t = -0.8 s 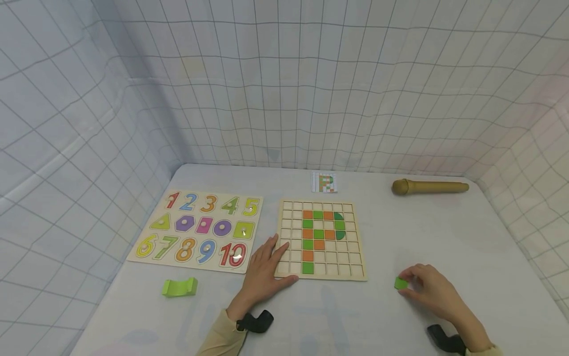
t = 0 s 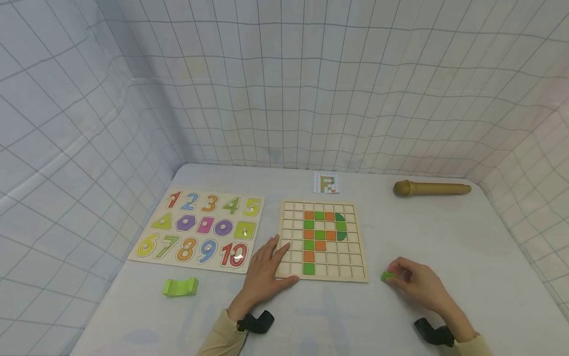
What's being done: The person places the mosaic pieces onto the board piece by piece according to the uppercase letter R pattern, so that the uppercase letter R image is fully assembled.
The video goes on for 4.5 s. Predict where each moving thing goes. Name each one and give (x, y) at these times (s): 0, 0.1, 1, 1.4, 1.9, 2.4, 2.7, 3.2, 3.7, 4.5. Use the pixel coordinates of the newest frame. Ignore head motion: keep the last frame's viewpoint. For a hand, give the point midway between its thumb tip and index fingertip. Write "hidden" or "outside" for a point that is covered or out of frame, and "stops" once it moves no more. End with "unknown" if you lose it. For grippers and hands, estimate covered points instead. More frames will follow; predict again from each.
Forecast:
light green square mosaic tile: (388, 276) (380, 271) (332, 255) stops
right hand: (377, 276) (371, 272) (324, 255) (324, 256) (326, 259) (352, 257) (381, 257) (408, 265) (412, 274) (414, 282)

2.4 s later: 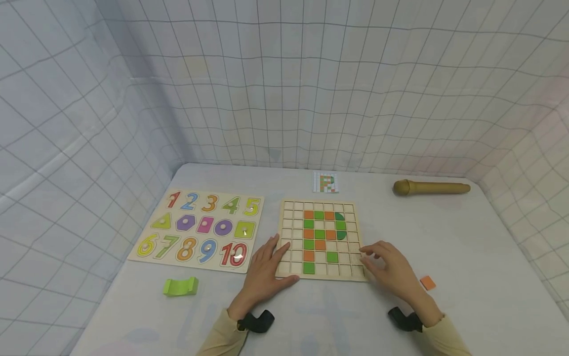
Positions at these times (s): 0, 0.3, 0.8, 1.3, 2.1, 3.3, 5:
right hand: (352, 256) (381, 256) (408, 264) (412, 273) (414, 281) (407, 276) unknown

